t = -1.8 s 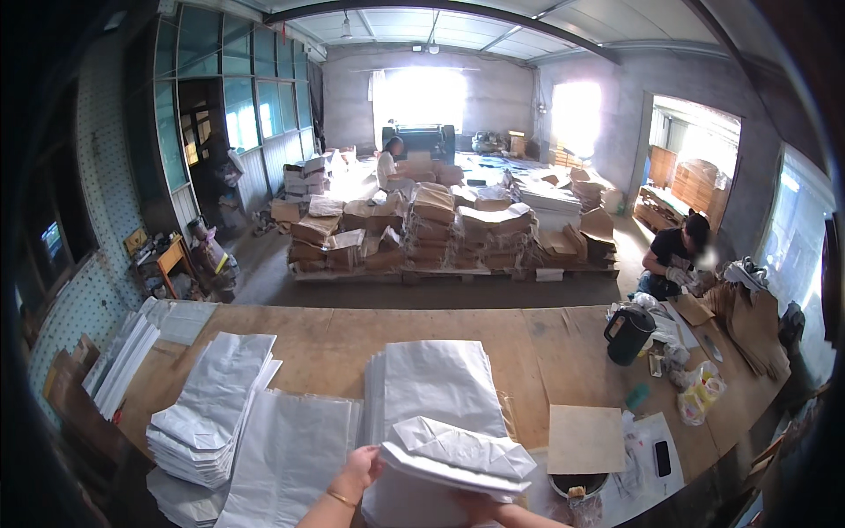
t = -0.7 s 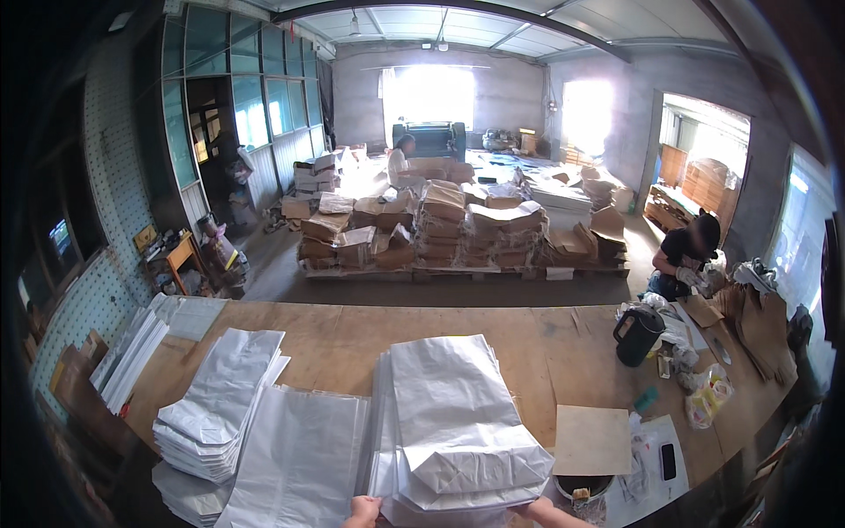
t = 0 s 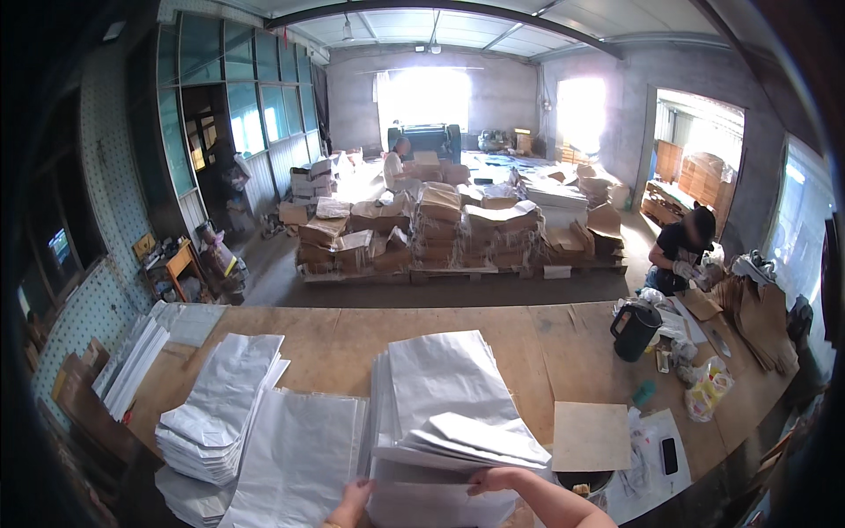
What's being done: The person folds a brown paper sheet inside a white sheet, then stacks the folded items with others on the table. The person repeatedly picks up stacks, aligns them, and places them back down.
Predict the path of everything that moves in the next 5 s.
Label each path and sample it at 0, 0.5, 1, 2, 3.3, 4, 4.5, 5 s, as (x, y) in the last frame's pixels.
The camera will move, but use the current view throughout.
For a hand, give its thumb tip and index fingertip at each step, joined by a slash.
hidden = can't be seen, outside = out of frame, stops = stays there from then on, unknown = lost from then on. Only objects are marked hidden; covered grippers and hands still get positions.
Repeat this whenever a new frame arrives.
left hand: (369, 479)/(368, 479) (388, 499)/(388, 502) (390, 448)/(392, 445) (383, 503)/(383, 503) (384, 457)/(388, 456) (383, 503)/(385, 505) (380, 467)/(382, 463) (368, 480)/(370, 481)
right hand: (469, 496)/(466, 488) (507, 514)/(507, 498) (470, 517)/(458, 494) (500, 509)/(499, 494) (463, 524)/(457, 509) (480, 507)/(481, 495) outside/(483, 526) (465, 492)/(468, 491)

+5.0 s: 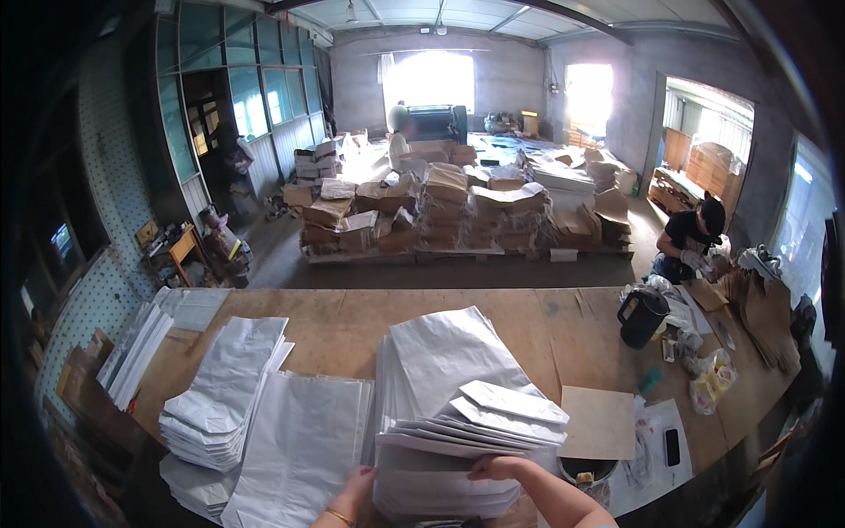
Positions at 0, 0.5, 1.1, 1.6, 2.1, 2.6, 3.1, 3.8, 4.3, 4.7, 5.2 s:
stack of white paper bags: (462, 393) (471, 398) (462, 395) (468, 394) (461, 391) (471, 397) (469, 398) (466, 399) (470, 411) (459, 408) (460, 385)
left hand: (372, 465)/(374, 466) (387, 487)/(390, 488) (384, 437)/(392, 434) (375, 466)/(374, 466) (392, 479)/(395, 478) (390, 479)/(393, 483) (381, 477)/(387, 482) (376, 476)/(383, 479) (374, 477)/(386, 477) (371, 477)/(382, 475) (390, 427)/(395, 425)
right hand: (469, 477)/(473, 476) (508, 498)/(514, 476) (464, 498)/(456, 479) (481, 483)/(475, 474) (468, 467)/(473, 455) (504, 482)/(505, 464) (518, 477)/(524, 470) (568, 443)/(555, 433) (534, 457)/(530, 454) (526, 438)/(531, 432) (466, 511)/(460, 484)

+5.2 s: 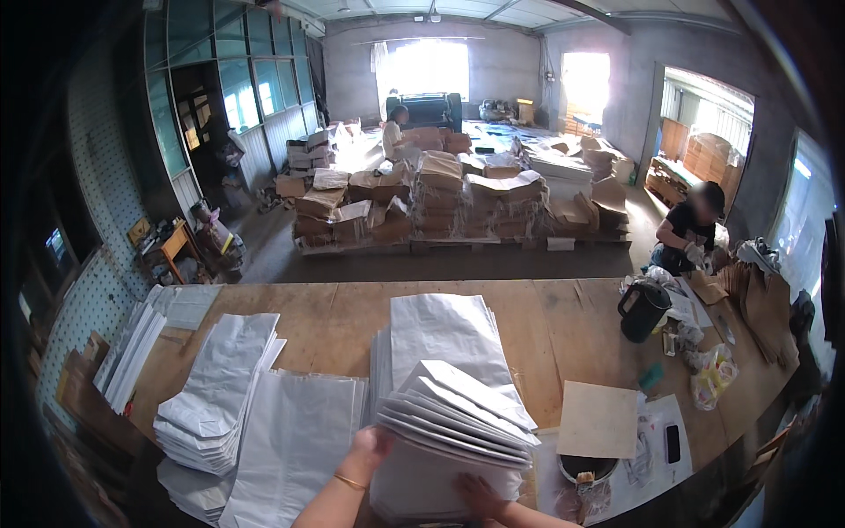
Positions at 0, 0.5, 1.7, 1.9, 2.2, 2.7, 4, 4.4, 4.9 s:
left hand: (380, 428)/(386, 426) (385, 442)/(387, 437) (387, 486)/(388, 489) (383, 459)/(388, 456) (386, 422)/(388, 418) (383, 481)/(390, 483) (381, 477)/(383, 481) (375, 486)/(379, 487) (382, 425)/(389, 425)
right hand: (462, 512)/(455, 484) (464, 502)/(452, 482) (505, 482)/(504, 461) (495, 515)/(491, 509) (465, 512)/(451, 479) (472, 491)/(468, 480) (467, 487)/(472, 484) (493, 487)/(498, 479) (460, 503)/(458, 485)

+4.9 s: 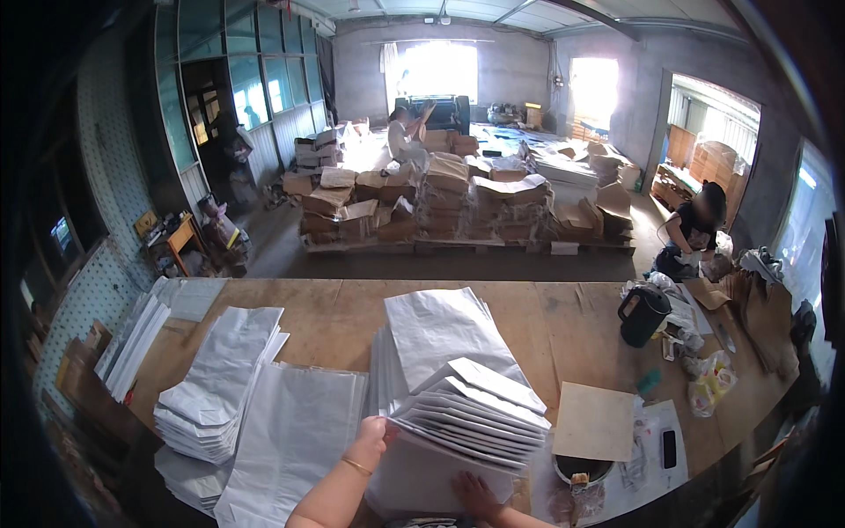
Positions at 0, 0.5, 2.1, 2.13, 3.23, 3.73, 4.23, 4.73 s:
stack of white paper bags: (457, 380) (461, 381) (473, 390) (473, 387) (471, 395) (473, 391) (472, 389) (463, 399)
left hand: (384, 420)/(392, 420) (382, 476)/(385, 476) (376, 436)/(376, 435) (369, 438)/(370, 438) (371, 449)/(374, 447) (375, 439)/(374, 433) (371, 474)/(375, 473) (371, 475)/(374, 475)
right hand: (456, 500)/(456, 482) (464, 480)/(471, 481) (458, 494)/(456, 487) (459, 492)/(457, 485) (486, 517)/(485, 507) (452, 497)/(447, 482) (454, 483)/(457, 475) (492, 490)/(496, 472)

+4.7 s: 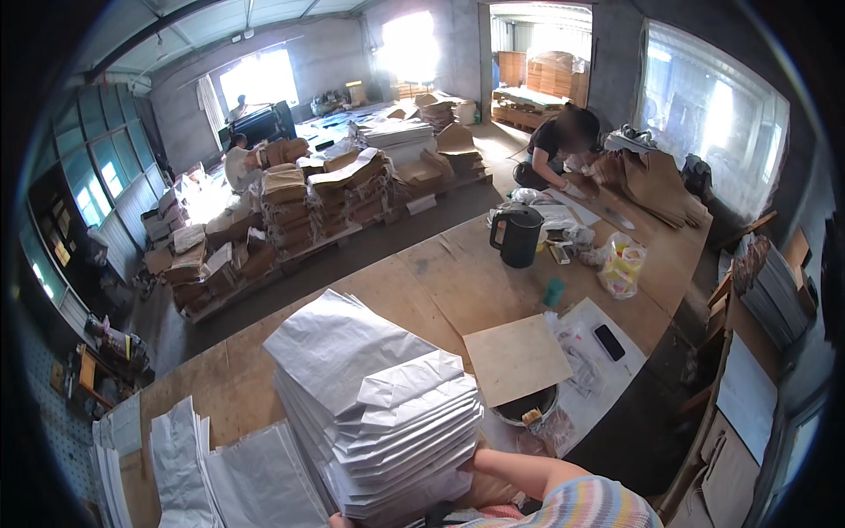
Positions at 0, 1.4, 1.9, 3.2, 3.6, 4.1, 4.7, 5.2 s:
stack of white paper bags: (378, 399) (362, 383) (377, 387) (378, 387) (372, 387) stops
left hand: (347, 508)/(350, 507) (337, 503)/(339, 502) (360, 512)/(365, 514) (327, 479)/(326, 473) (332, 479)/(332, 476) (332, 482)/(334, 475) (367, 515)/(368, 515) (334, 483)/(333, 478)
right hand: (457, 465)/(451, 447) (423, 474)/(424, 469) (446, 464)/(438, 445) (422, 499)/(409, 490) (425, 495)/(414, 488) (431, 480)/(426, 475) (443, 464)/(435, 442) (457, 500)/(461, 488)

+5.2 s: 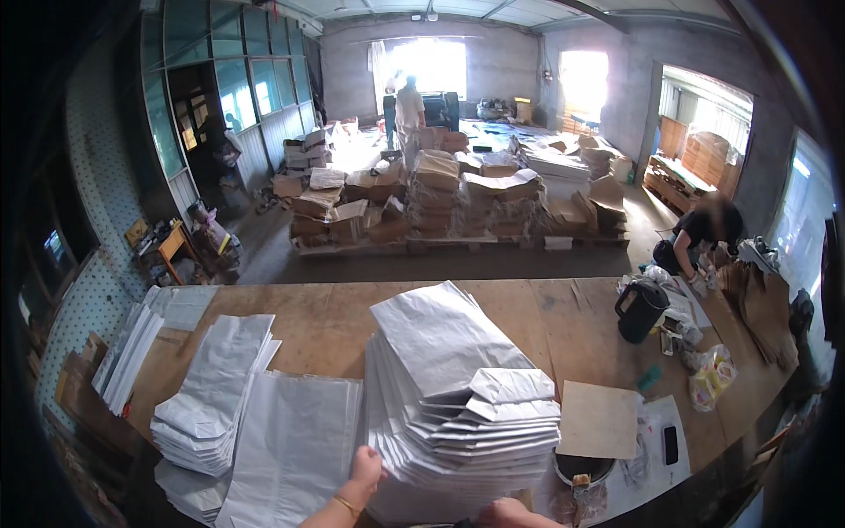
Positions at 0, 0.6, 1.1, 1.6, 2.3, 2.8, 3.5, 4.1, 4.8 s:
stack of white paper bags: (459, 387) (457, 382) (463, 388) (462, 387) (469, 403) (462, 382) (466, 389) (467, 387) (460, 388)
left hand: (377, 456)/(378, 451) (368, 460)/(369, 457) (374, 498)/(378, 499) (377, 442)/(380, 439) (371, 452)/(370, 445) (375, 496)/(373, 491) (378, 494)/(381, 494) (377, 450)/(381, 451) (375, 502)/(382, 504)
right hand: (478, 522)/(486, 514) (465, 497)/(464, 491) (487, 499)/(490, 477) (459, 508)/(456, 499) (452, 497)/(452, 491) (459, 491)/(463, 486) (487, 492)/(496, 475) (459, 521)/(461, 511) (464, 492)/(469, 473)

